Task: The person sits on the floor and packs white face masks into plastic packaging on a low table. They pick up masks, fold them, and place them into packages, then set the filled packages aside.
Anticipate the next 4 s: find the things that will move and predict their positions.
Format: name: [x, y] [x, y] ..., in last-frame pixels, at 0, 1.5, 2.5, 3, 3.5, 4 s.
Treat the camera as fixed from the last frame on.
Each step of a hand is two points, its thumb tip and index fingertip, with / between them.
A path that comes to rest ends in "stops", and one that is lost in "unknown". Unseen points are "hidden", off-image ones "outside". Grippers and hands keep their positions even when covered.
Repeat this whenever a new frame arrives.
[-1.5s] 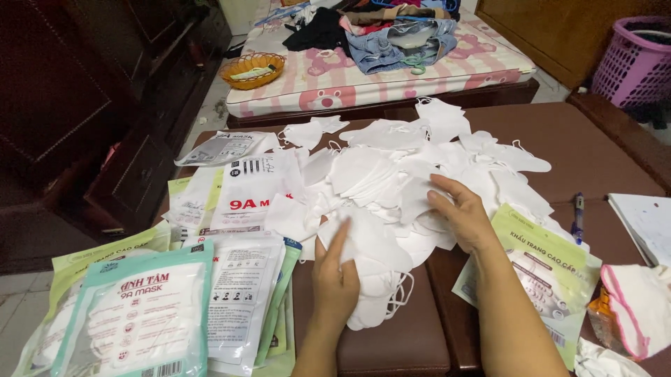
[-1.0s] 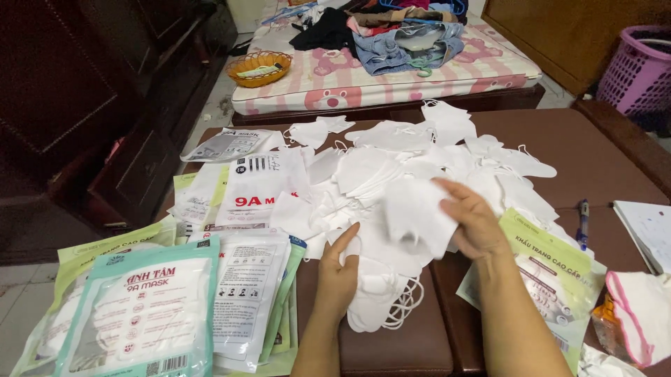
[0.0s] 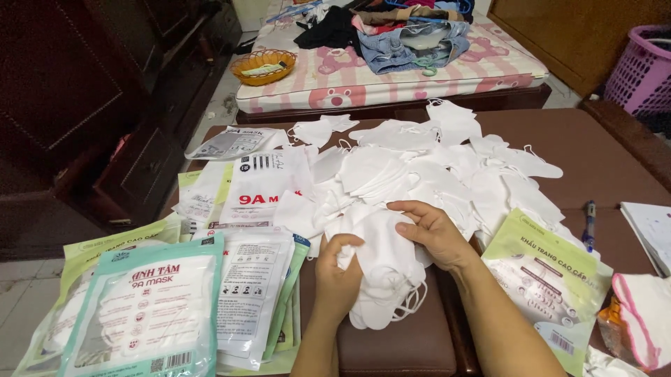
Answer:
stack of white face masks: [375, 257] [370, 252] [372, 251] [372, 251] [373, 250] [361, 248]
white face mask: hidden hidden [433, 221] [438, 225] [430, 235] hidden
left hand: [359, 253]/[363, 246] [357, 246]/[359, 236] [356, 245]/[356, 234] [356, 244]/[357, 235] [358, 246]/[354, 232] [362, 273]/[361, 251]
right hand: [397, 227]/[388, 208] [430, 195]/[433, 192] [429, 217]/[444, 196] [433, 217]/[463, 191] [432, 219]/[429, 196] [405, 289]/[410, 229]

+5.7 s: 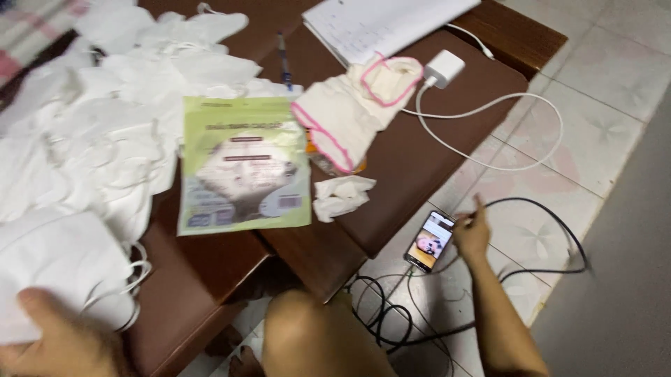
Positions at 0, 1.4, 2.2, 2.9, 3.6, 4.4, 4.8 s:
stack of white face masks: [61, 272] outside outside outside outside outside outside
white face mask: hidden [102, 227] [79, 191] hidden hidden hidden hidden
white face mask: hidden hidden hidden [69, 257] [58, 188] hidden hidden
white face mask: hidden hidden hidden hidden hidden [82, 253] [113, 246]
left hand: [26, 292]/[16, 303] outside outside outside outside outside outside
right hand: [464, 217]/[478, 194] [107, 208]/[103, 204] [87, 193]/[90, 181] [84, 282]/[84, 225] [94, 216]/[97, 176] [88, 281]/[86, 223] [113, 233]/[112, 221]

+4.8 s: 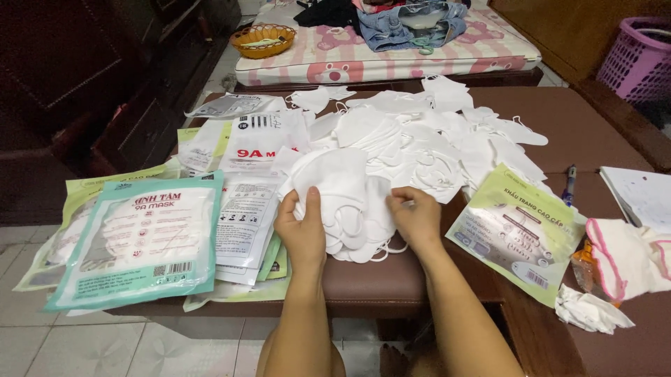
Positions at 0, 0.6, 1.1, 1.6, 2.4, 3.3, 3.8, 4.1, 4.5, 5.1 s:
stack of white face masks: [329, 194] [349, 208] [335, 200] [330, 198] [328, 201] [341, 201] [355, 209] [354, 213] [345, 204] [354, 208]
white face mask: [380, 207] [362, 193] hidden hidden hidden hidden hidden hidden hidden hidden
white face mask: hidden hidden [390, 193] [417, 171] [332, 186] hidden hidden hidden hidden hidden
white face mask: hidden hidden hidden hidden hidden [436, 165] [362, 206] hidden hidden hidden
white face mask: hidden hidden hidden hidden hidden [395, 214] [395, 214] [399, 205] [431, 161] [365, 193]
left hand: [314, 189]/[311, 186] [340, 188]/[335, 189] [317, 190]/[318, 191] [314, 190]/[313, 192] [311, 187]/[307, 186] [325, 192]/[321, 191] [341, 197]/[337, 197] [347, 199]/[339, 199] [333, 195]/[325, 187] [332, 194]/[328, 184]
right hand: [388, 201]/[392, 194] [391, 190]/[393, 189] [384, 215]/[409, 181] [453, 176]/[453, 175] [370, 224]/[381, 193] [448, 176]/[448, 176] [403, 191]/[409, 185] [404, 206]/[423, 186] [446, 176]/[448, 176] [389, 193]/[389, 192]

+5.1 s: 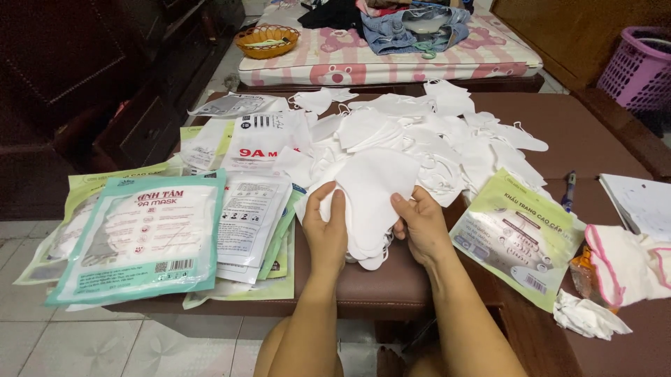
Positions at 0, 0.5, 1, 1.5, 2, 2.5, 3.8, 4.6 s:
stack of white face masks: [359, 209] [328, 200] [317, 193] [327, 196] [331, 198] [331, 198] [355, 219] [345, 205]
white face mask: [372, 194] [320, 185] hidden hidden hidden hidden hidden hidden
white face mask: hidden hidden [366, 211] [393, 219] [393, 216] [391, 215] [367, 205] [343, 196]
left hand: [338, 194]/[334, 185] [309, 189]/[303, 180] [305, 192]/[296, 181] [312, 190]/[306, 181] [318, 189]/[313, 182] [318, 188]/[315, 182] [355, 196]/[348, 192] [335, 192]/[322, 184]
right hand: [393, 195]/[394, 194] [388, 199]/[389, 196] [359, 224]/[372, 199] [411, 213]/[422, 194] [400, 210]/[417, 192] [397, 218]/[409, 196] [395, 189]/[396, 186] [395, 222]/[402, 204]

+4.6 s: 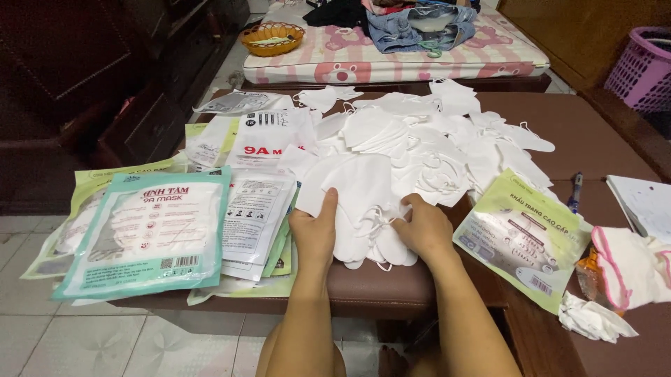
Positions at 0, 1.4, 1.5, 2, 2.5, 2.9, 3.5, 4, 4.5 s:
stack of white face masks: [348, 204] [339, 196] [336, 195] [339, 201] [344, 200] [332, 195] [347, 200] [339, 188] [339, 189]
white face mask: [396, 218] [397, 207] [392, 211] [390, 201] [393, 194] [441, 156] [353, 185] hidden hidden
left hand: [338, 191]/[325, 183] [338, 193]/[320, 195] [333, 189]/[313, 186] [328, 191]/[315, 182] [336, 191]/[322, 189] [328, 188]/[301, 186] [343, 190]/[326, 184] [330, 182]/[312, 175] [331, 181]/[313, 173]
right hand: [397, 221]/[405, 204] [401, 223]/[409, 198] [403, 222]/[408, 203] [396, 216]/[401, 204] [387, 208]/[400, 194] [463, 176]/[455, 183] [415, 194]/[418, 190] [391, 221]/[404, 192] [421, 212]/[426, 202]

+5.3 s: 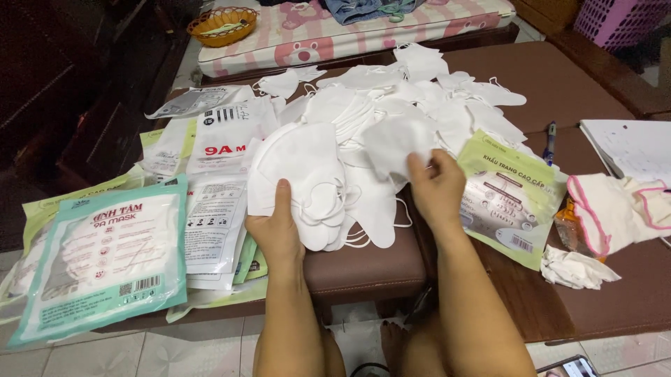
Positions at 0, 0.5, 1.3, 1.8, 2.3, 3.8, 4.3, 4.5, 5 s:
stack of white face masks: [299, 182] [332, 198] [310, 188] [316, 190] [314, 191] [358, 230] [322, 191] [318, 192] [316, 192]
white face mask: [398, 147] [338, 175] [309, 171] hidden hidden hidden hidden hidden hidden
white face mask: [375, 205] [375, 205] [384, 198] [391, 162] [309, 180] hidden hidden hidden hidden
white face mask: hidden hidden hidden hidden [384, 178] [365, 222] [305, 177] [301, 178] hidden
white face mask: hidden hidden hidden hidden hidden hidden hidden [392, 176] [389, 195]
left hand: [287, 177]/[269, 171] [333, 179]/[313, 171] [300, 177]/[279, 168] [306, 178]/[291, 173] [296, 175]/[287, 173] [359, 205]/[348, 200] [284, 177]/[296, 170] [278, 176]/[291, 168] [293, 174]/[288, 171]
right hand: [416, 160]/[420, 161] [363, 179]/[368, 182] [401, 181]/[404, 163] [424, 156]/[428, 151] [405, 168]/[406, 163] [368, 189]/[373, 182] [365, 201]/[363, 192] [344, 216]/[368, 190] [398, 188]/[407, 154]

